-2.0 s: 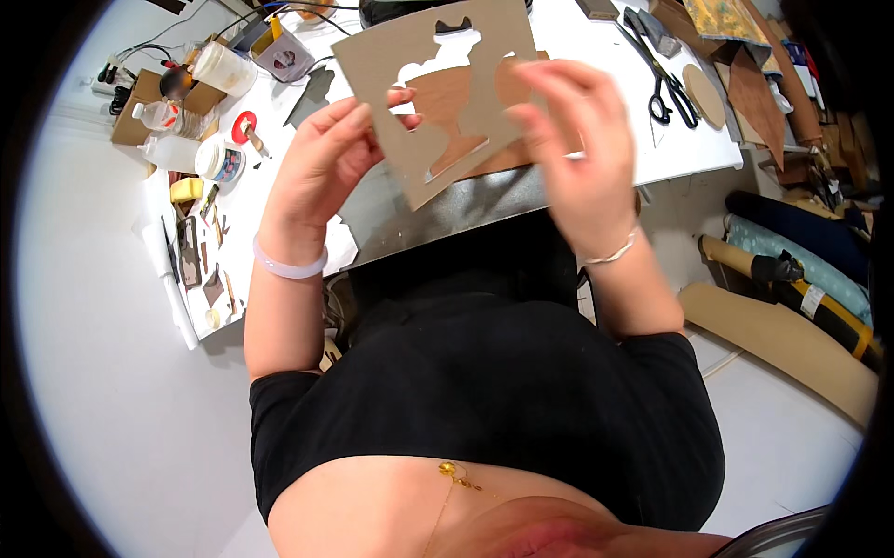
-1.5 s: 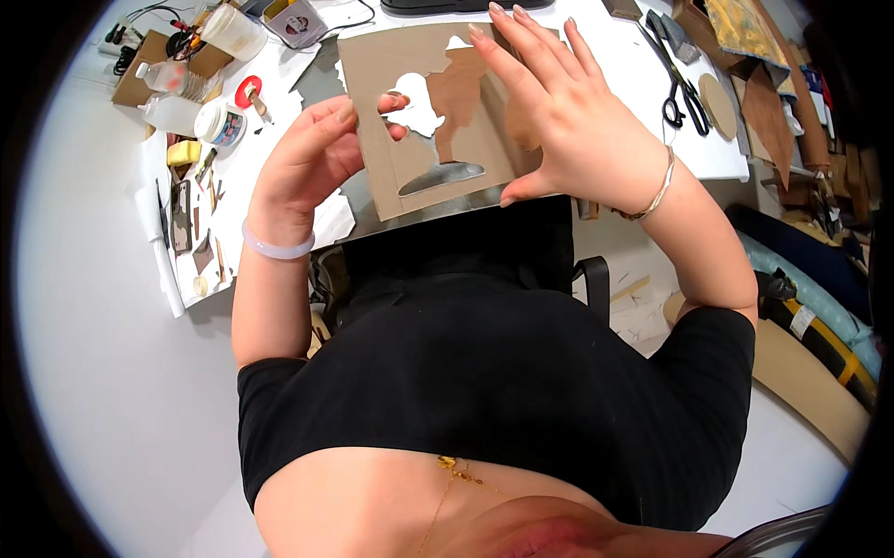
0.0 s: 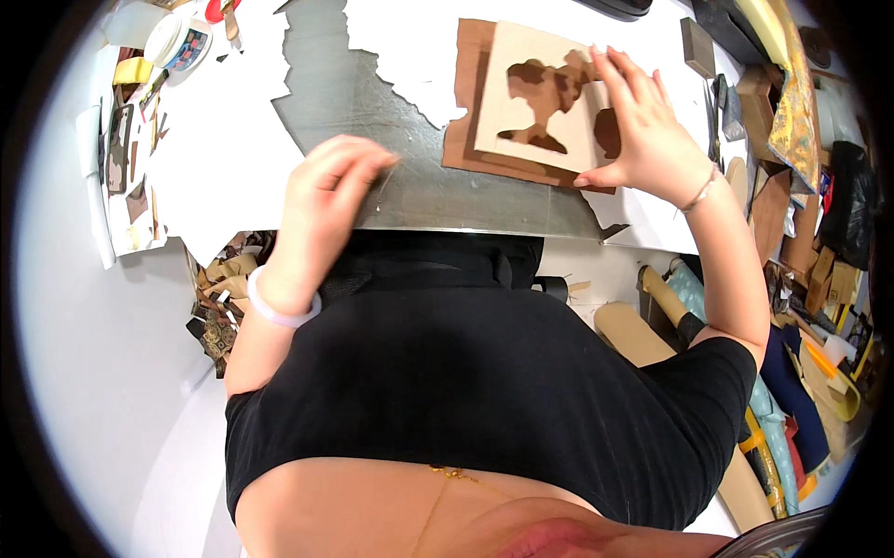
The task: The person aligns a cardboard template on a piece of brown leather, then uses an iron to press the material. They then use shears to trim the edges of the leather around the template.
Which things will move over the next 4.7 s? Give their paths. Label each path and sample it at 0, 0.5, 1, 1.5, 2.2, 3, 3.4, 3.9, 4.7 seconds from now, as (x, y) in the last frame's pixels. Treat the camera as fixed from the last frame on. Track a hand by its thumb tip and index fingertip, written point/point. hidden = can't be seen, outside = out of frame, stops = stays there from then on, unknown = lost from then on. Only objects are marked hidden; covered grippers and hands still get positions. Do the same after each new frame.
cardboard template with cut-outs: (556, 100) (621, 96) (641, 113) (643, 122) (509, 80) (504, 81) (504, 80) (505, 80) (528, 88)
brown leather piece: (534, 103) (534, 103) (556, 110) (513, 95) (502, 93) stops
left hand: (374, 160)/(385, 162) (434, 118)/(440, 80) (496, 115)/(510, 79) (425, 91)/(419, 54) (358, 161)/(367, 113) (347, 156)/(358, 111) unknown
right hand: (587, 168)/(597, 50) (631, 182)/(677, 69) (640, 191)/(701, 84) (639, 194)/(697, 94) (535, 144)/(546, 31) (533, 148)/(541, 36) unknown

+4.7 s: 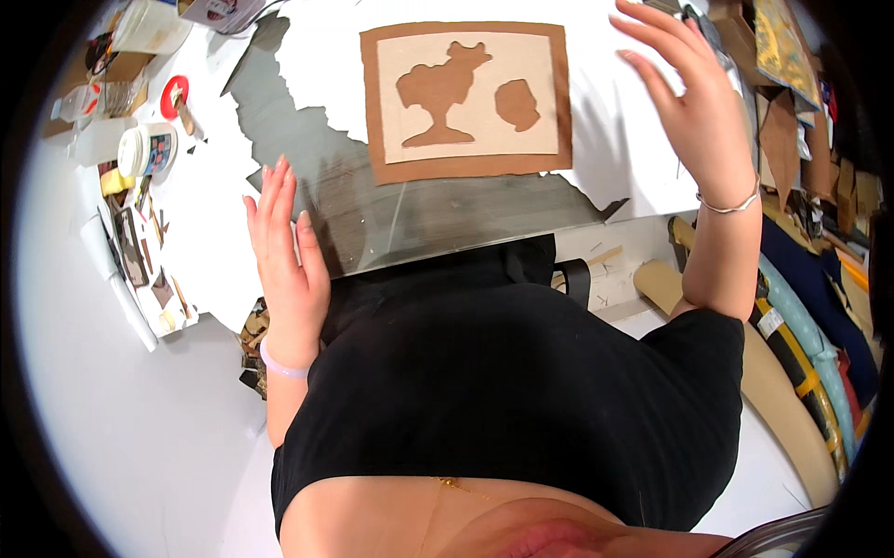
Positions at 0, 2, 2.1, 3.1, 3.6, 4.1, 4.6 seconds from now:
cardboard template with cut-outs: (468, 96) (483, 240) (487, 246) hidden hidden hidden hidden
brown leather piece: (468, 102) (480, 229) (484, 236) (460, 99) stops
black and copper iron: hidden hidden hidden outside outside outside (447, 56)
left hand: (298, 219)/(295, 171) (397, 294)/(417, 289) (393, 297)/(414, 293) (335, 76)/(311, 41) (333, 260)/(329, 247) (327, 268)/(325, 263) (329, 269)/(327, 259)
right hand: (615, 77)/(615, 16) (583, 270)/(574, 269) (592, 268)/(581, 269) outside unknown

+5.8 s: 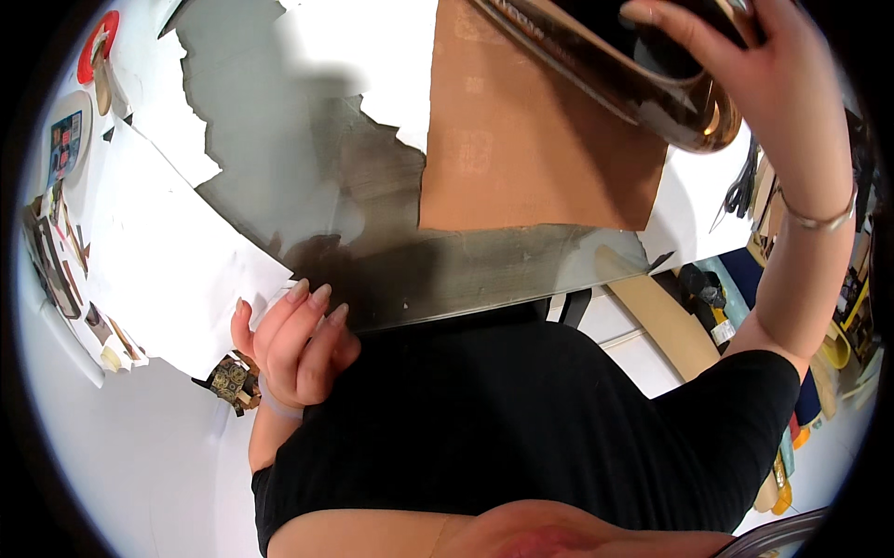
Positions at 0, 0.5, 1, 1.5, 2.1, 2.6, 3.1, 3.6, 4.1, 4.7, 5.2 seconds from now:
black and copper iron: (629, 56) (560, 192) (620, 140) (567, 172) (620, 106) (694, 140) (631, 214) (643, 198) (697, 164) (651, 190) (614, 232)
left hand: (325, 318)/(334, 314) (327, 323)/(337, 317) (306, 306)/(321, 308) (293, 304)/(297, 304) (286, 302)/(289, 293) unknown
right hand: (658, 58)/outside (626, 259)/(652, 193) (634, 147)/(673, 80) (600, 191)/(651, 136) (645, 46)/outside (718, 120)/(751, 87) (661, 226)/(704, 193) (671, 207)/(713, 177) (719, 139)/(755, 116) (670, 194)/(717, 158) (642, 255)/(694, 230)

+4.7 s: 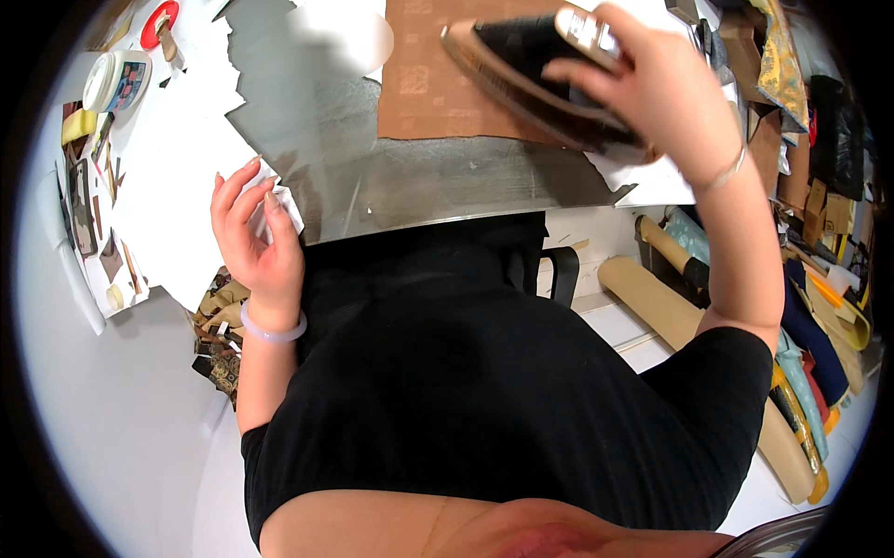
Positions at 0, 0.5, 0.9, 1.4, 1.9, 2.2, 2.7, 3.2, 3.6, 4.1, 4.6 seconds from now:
black and copper iron: (550, 75) (534, 121) (582, 77) (576, 90) (466, 73) (497, 7) (495, 72) (503, 40) (520, 32) stops
white paper sheet: (182, 206) (182, 206) (182, 206) (182, 206) (182, 206) (182, 206) (182, 206) (182, 206) (188, 198) (206, 170) (235, 176)
left hand: (268, 197)/(269, 179) (265, 200)/(267, 180) (262, 204)/(263, 182) (265, 205)/(266, 186) (267, 198)/(268, 183) (271, 192)/(270, 178) (265, 190)/(265, 176) (210, 238)/(181, 235) (162, 292)/(186, 270) (175, 251)/(187, 214) (204, 203)/(171, 202)
right hand: (563, 71)/(598, 38) (563, 133)/(604, 101) (594, 66)/(630, 46) (588, 81)/(626, 59) (473, 54)/(520, 26) outside (500, 71)/(530, 22) (474, 28)/outside (232, 147)/(227, 89) (240, 116)/(234, 84) (229, 124)/(243, 69)

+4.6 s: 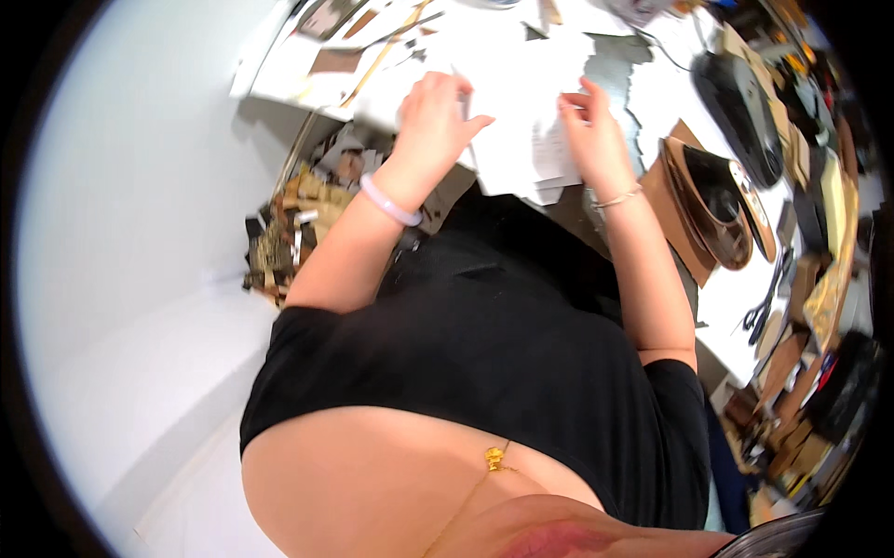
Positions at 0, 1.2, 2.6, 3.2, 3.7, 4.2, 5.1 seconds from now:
black and copper iron: (715, 199) (715, 199) (707, 200) (713, 204) (694, 235) (720, 169) (713, 231)
white paper sheet: (510, 128) (370, 189) (374, 161) hidden hidden hidden hidden
left hand: (485, 119)/(465, 91) (385, 174)/(381, 164) (372, 186)/(354, 194) (483, 143)/(491, 128) (533, 125)/(532, 128) (541, 116)/(543, 107) (535, 112)/(535, 106)
right hand: (563, 103)/(585, 84) (658, 213)/(677, 184) (722, 204)/(746, 206) (731, 195)/(748, 204) (712, 244)/(734, 241) (738, 154)/(754, 169) (734, 242)/(753, 249)

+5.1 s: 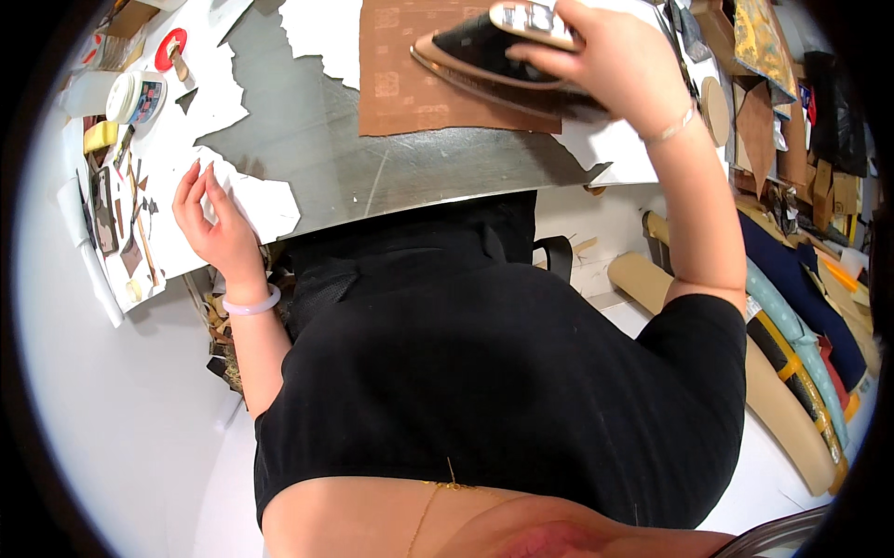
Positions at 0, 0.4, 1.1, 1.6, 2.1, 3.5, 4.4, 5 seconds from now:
brown leather piece: (433, 81) (433, 81) (433, 81) (433, 81) (433, 81) (471, 48) (483, 55) (509, 158)
black and copper iron: (506, 61) (498, 90) (437, 62) (440, 18) (466, 104) hidden outside hidden
left hand: (215, 178)/(214, 171) (218, 177)/(215, 172) (220, 174)/(217, 174) (218, 176)/(213, 172) (211, 181)/(208, 177) (355, 24)/(333, 18) outside (357, 198)/(386, 186)
right hand: (529, 54)/(575, 36) (524, 89)/(568, 65) (436, 47)/(490, 17) (424, 3)/outside (487, 106)/(531, 76) unknown

